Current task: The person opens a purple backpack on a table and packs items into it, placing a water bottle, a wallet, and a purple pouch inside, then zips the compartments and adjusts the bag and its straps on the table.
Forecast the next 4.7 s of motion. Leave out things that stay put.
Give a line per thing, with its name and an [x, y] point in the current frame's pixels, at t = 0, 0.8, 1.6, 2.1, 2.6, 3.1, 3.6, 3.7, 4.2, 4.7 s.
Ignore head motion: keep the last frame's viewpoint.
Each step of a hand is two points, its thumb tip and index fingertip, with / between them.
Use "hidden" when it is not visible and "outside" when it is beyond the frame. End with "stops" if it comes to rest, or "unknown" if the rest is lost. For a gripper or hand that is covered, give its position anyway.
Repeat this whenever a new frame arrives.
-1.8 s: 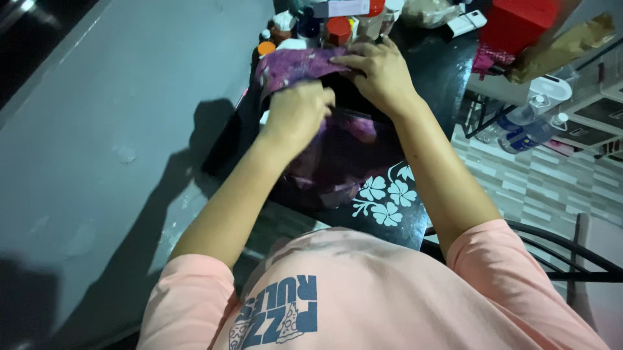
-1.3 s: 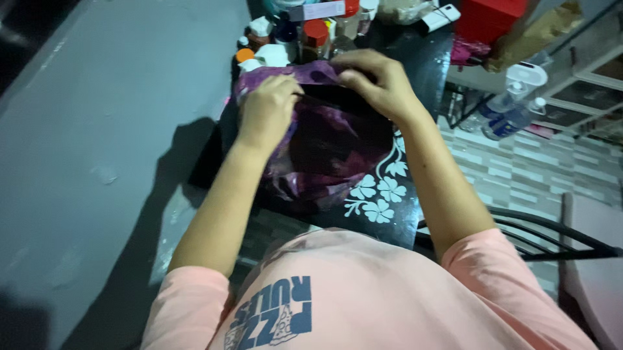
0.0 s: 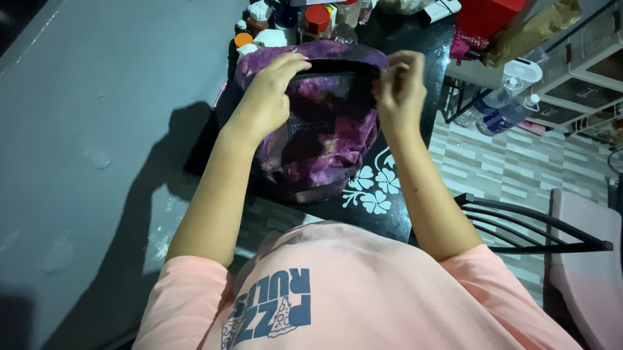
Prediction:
left hand: [279, 93]/[308, 65] [251, 108]/[260, 84] [238, 152]/[244, 152] [222, 145]/[230, 149] [258, 80]/[255, 89] [287, 94]/[270, 100] [271, 105]/[268, 96] [269, 106]/[266, 98] [266, 104]/[266, 97] [272, 106]/[232, 68]
right hand: [388, 69]/[394, 60] [328, 79]/[322, 69] [327, 76]/[322, 70] [324, 77]/[318, 70] [320, 76]/[317, 69] [283, 108]/[280, 87] [297, 101]/[307, 101] [313, 100]/[321, 96] [346, 97]/[365, 99] [396, 102]/[406, 66]

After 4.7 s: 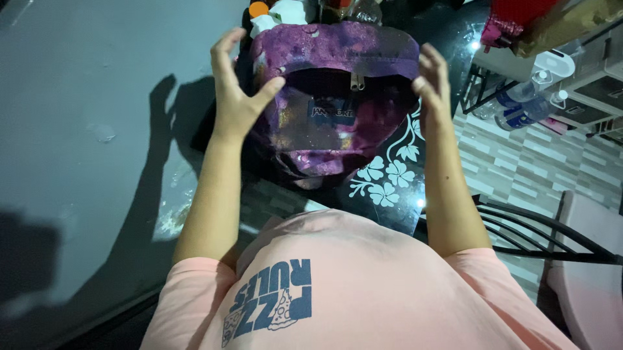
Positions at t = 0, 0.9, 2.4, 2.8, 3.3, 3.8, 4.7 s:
purple galaxy-print backpack: [333, 102] [322, 102] [350, 96] [355, 114] [345, 128] [346, 121] [334, 122]
left hand: [283, 83]/[243, 38] [255, 95]/[239, 73] [327, 174]/[295, 125] [329, 196]/[309, 150] [347, 216]/[349, 173] [292, 83]/[291, 68] [274, 142]/[268, 133]
right hand: [414, 86]/[428, 48] [380, 97]/[389, 77] [341, 141]/[343, 101] [315, 169]/[355, 115] [351, 164]/[360, 116] [346, 169]/[353, 123] [387, 155]/[370, 117]

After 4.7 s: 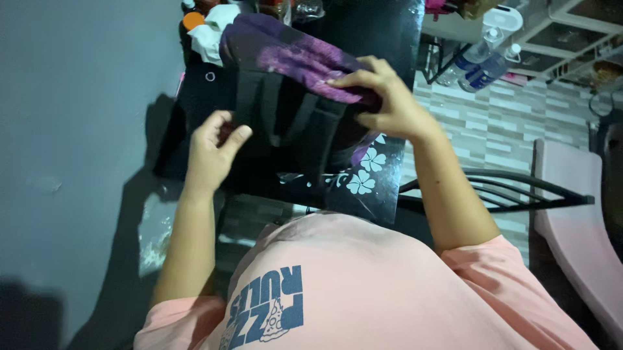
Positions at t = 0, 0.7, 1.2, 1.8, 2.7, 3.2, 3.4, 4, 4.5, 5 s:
purple galaxy-print backpack: [304, 97] [298, 96] [294, 91] [295, 74] [287, 22] outside outside outside [289, 5] [276, 42]
left hand: [248, 129]/[241, 121] [265, 134]/[261, 123] [257, 120]/[252, 106] [250, 120]/[254, 112] outside outside outside outside outside outside
right hand: [361, 120]/[336, 84] [376, 95]/[377, 65] [336, 135]/[334, 121] [348, 77]/[343, 66] outside outside outside outside outside [338, 29]/[336, 8]

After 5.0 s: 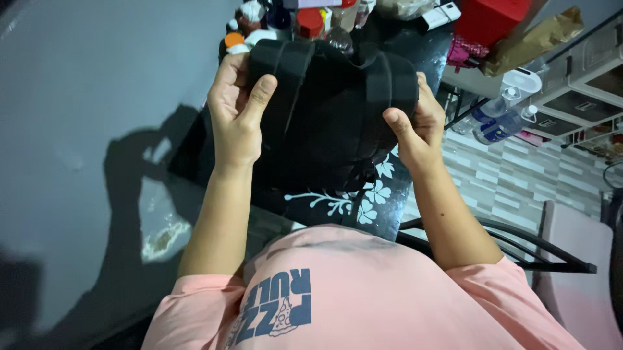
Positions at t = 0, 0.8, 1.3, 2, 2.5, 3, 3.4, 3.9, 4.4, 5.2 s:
purple galaxy-print backpack: [326, 117] [296, 157] [303, 171] [305, 165] [299, 171] [291, 170] [292, 164] [296, 160] [306, 147] [292, 146]
left hand: [273, 77]/[267, 60] [247, 198]/[242, 182] [261, 223]/[257, 210] [264, 235]/[250, 215] outside/[257, 349] [286, 274]/[288, 261] [264, 295]/[267, 269] [306, 223]/[285, 182] [260, 164]/[268, 153] [278, 173]/[259, 175]
right hand: [384, 115]/[382, 93] [338, 207]/[337, 190] [395, 126]/[387, 110] [363, 128]/[359, 118] [361, 137]/[360, 132] [355, 138]/[353, 134] [356, 140]/[352, 140] [360, 150]/[350, 148] [332, 142]/[328, 142] [336, 90]/[335, 70]

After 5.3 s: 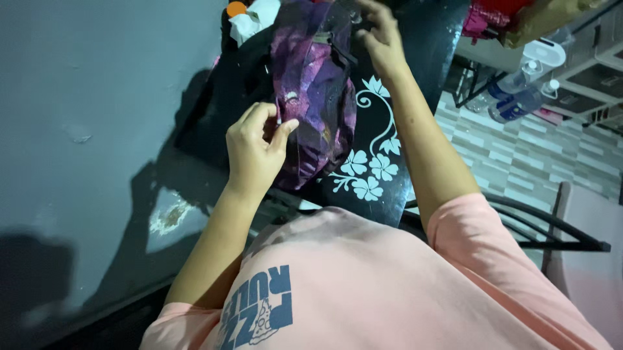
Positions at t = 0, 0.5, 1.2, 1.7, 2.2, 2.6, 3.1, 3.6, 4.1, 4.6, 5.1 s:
purple galaxy-print backpack: [311, 92] [314, 93] [301, 104] [301, 95] [294, 90] [300, 91] [305, 102] [295, 110] stops
left hand: [295, 120]/[276, 119] [278, 116]/[265, 114] [201, 42]/[191, 44] [199, 27]/[197, 14] [242, 56]/[189, 31] [252, 68]/[198, 47] [227, 78]/[194, 46] [274, 153]/[215, 121] [290, 220]/[255, 198] [272, 243]/[238, 221] [219, 283]/[187, 258]
right hand: [357, 33]/[358, 1] [361, 41]/[362, 45] [379, 70]/[382, 74] [376, 58]/[378, 61] [354, 73]/[365, 73] [355, 81]/[364, 77] [377, 90]/[393, 62] [356, 155]/[390, 106] [348, 213]/[370, 172] [326, 231]/[340, 198] [289, 255]/[307, 227]

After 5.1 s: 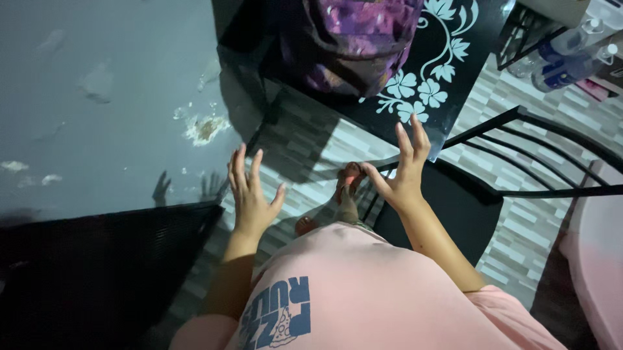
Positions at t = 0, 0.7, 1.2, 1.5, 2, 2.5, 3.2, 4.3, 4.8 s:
purple galaxy-print backpack: [349, 31] [349, 31] [349, 31] [359, 6] [369, 5] [374, 10] [378, 28] [370, 31] [365, 25]
left hand: [285, 184]/[259, 150] [331, 64]/[315, 10] outside outside outside outside outside outside outside
right hand: [363, 162]/[399, 126] [448, 44]/outside outside outside outside outside outside outside outside

